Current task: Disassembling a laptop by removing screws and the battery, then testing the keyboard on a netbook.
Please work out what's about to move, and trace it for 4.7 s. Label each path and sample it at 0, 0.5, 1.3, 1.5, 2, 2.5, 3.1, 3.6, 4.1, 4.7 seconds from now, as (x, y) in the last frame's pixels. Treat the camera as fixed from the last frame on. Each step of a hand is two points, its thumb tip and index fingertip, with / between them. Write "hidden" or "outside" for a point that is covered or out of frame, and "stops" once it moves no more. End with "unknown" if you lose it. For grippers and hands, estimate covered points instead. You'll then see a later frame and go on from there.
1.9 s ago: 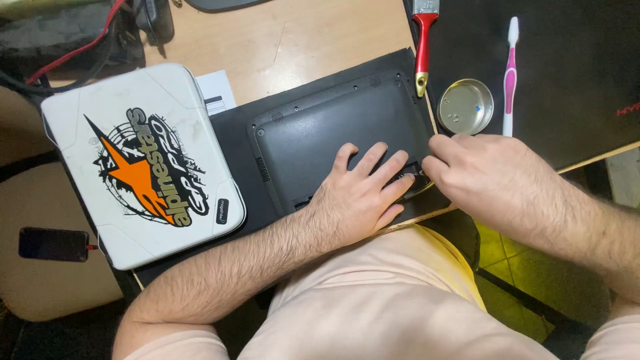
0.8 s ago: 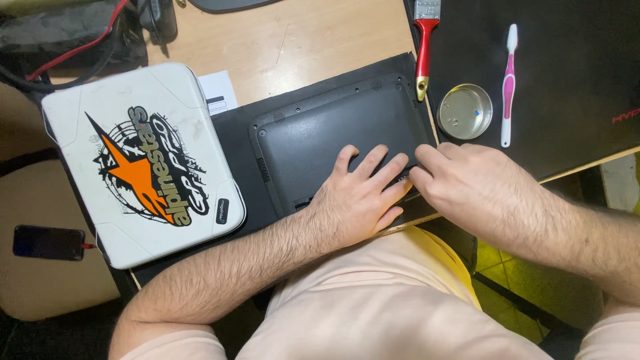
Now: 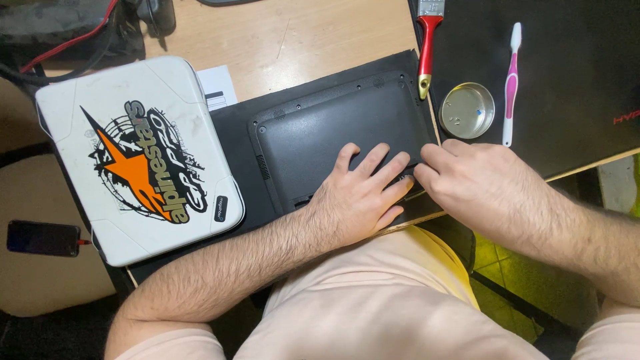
right hand: (443, 176)/(443, 185) (445, 178)/(444, 186) (445, 177)/(443, 186) (447, 184)/(442, 185) (451, 175)/(456, 186) (457, 178)/(455, 189) (440, 175)/(450, 180) (445, 173)/(449, 191) (449, 178)/(451, 192) (443, 185)/(439, 191)

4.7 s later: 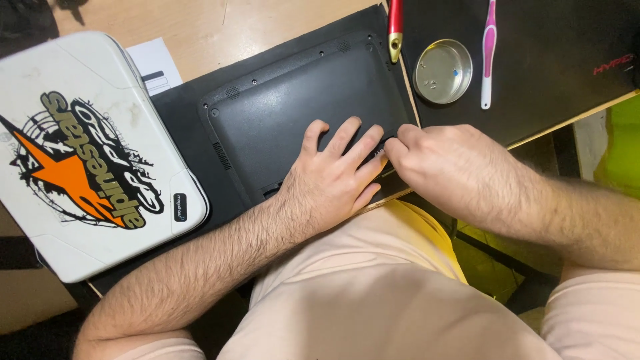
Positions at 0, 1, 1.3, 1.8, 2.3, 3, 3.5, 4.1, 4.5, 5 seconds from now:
orange screwdriver: hidden (481, 90) (468, 88) (466, 86) (490, 86) (494, 98) (346, 170) (346, 168) (346, 161) (343, 159)
left hand: (375, 181)/(379, 151) (375, 184)/(386, 151) (378, 183)/(376, 151) (369, 166)/(358, 173) (306, 190)/(287, 168) (315, 212)/(283, 154) (306, 214)/(294, 196) (311, 211)/(299, 198) stops
right hand: (421, 155)/(417, 163) (465, 77)/(477, 80) (452, 76)/(463, 79) (451, 76)/(461, 76) (479, 73)/(485, 77) (491, 88)/(492, 89) (328, 175)/(342, 160) (327, 169)/(343, 159) (324, 164)/(342, 158) (324, 161)/(341, 156)

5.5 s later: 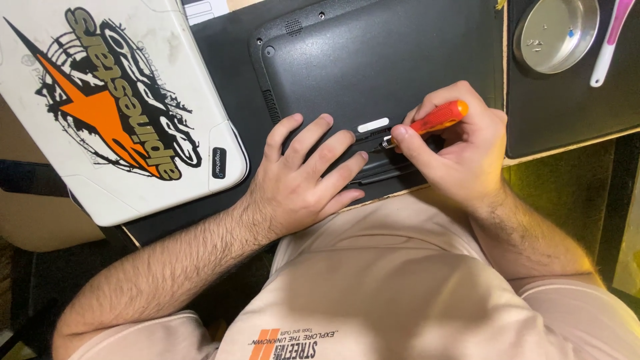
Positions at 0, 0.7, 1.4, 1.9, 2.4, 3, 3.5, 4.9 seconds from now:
orange screwdriver: (424, 124) (415, 141) hidden hidden hidden hidden hidden hidden
right hand: (394, 121)/(420, 121) (386, 138)/(414, 135) (387, 158)/(389, 176) (378, 160)/(382, 176) (381, 161)/(392, 181) (368, 175)/(371, 165) (375, 170)/(379, 162) (392, 156)/(392, 171)

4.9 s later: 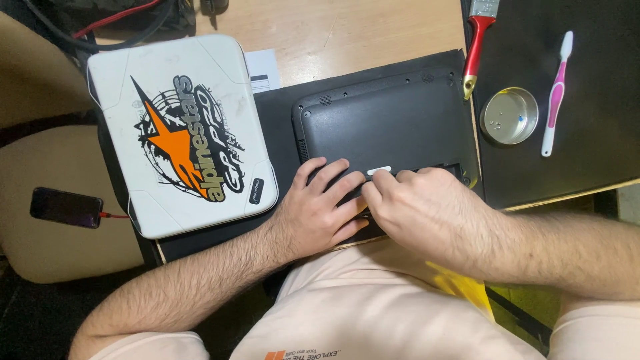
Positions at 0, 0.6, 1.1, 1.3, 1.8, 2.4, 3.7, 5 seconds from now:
black netbook: (379, 147) (379, 147) (379, 147) (379, 147) (379, 147) (379, 147) (377, 169) (384, 128)
orange screwdriver: hidden hidden hidden hidden hidden (526, 173) (473, 184) (594, 136)
left hand: (369, 215)/(362, 197) (370, 213)/(356, 201) (365, 217)/(361, 199) (365, 218)/(360, 199) (365, 216)/(360, 197) (370, 216)/(358, 200) (328, 229)/(322, 184) (407, 205)/(409, 141)
right hand: (394, 196)/(394, 207) (383, 201)/(390, 213) (400, 191)/(401, 211) (404, 199)/(401, 205) (394, 197)/(393, 205) (525, 179)/(521, 158) (452, 175)/(451, 152) (593, 127)/(600, 131)

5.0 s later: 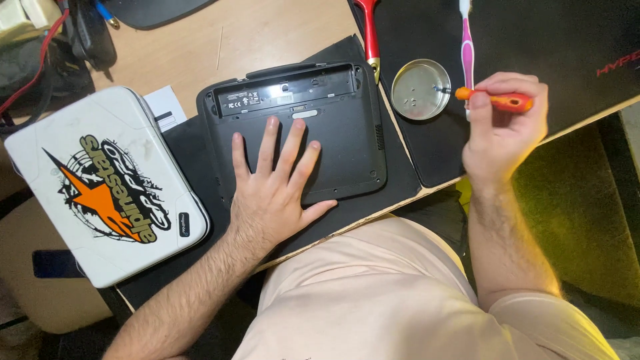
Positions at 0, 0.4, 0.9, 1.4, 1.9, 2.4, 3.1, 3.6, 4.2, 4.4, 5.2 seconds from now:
black netbook: (291, 135) (291, 120) (288, 121) (287, 121) (287, 124) (287, 124) (289, 125) stops
orange screwdriver: (488, 98) (453, 106) (464, 108) (432, 151) (401, 159) (398, 164) (383, 165) (382, 167) (380, 168) (359, 175) (333, 184)
left hand: (337, 203)/(317, 142) (346, 188)/(320, 127) (345, 183)/(325, 147) (352, 166)/(360, 167) (355, 170)/(347, 169) (362, 177)/(344, 171) (333, 188)/(331, 185) (332, 187)/(330, 186) (333, 189)/(331, 186) (333, 188)/(330, 187) (309, 178)/(310, 203)
right hand: (481, 89)/(495, 91) (446, 99)/(465, 100) (459, 101)/(482, 100) (418, 147)/(451, 137) (390, 161)/(421, 145) (387, 167)/(418, 151) (368, 166)/(397, 154) (365, 166)/(395, 155) (362, 168)/(392, 161) (349, 180)/(362, 179) (341, 172)/(363, 191)

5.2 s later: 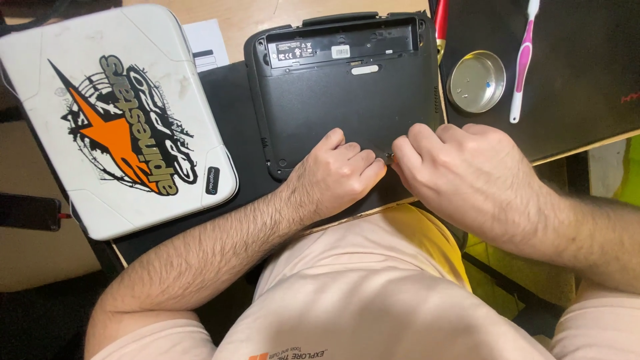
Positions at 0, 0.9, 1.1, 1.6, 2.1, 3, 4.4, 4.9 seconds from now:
orange screwdriver: (394, 160) (396, 157) (393, 160) (392, 161) (390, 163) hidden (417, 159) (534, 107)
left hand: (363, 151)/(358, 178) (362, 153)/(361, 177) (360, 151)/(360, 177) (369, 151)/(368, 171) (364, 152)/(361, 177) (361, 152)/(359, 176) (367, 153)/(357, 178) (381, 153)/(392, 154)
right hand: (403, 149)/(429, 171) (399, 146)/(429, 156) (423, 146)/(430, 170) (432, 156)/(422, 163) (426, 150)/(430, 176) (435, 154)/(428, 167) (431, 164)/(444, 173) (538, 97)/(535, 98)

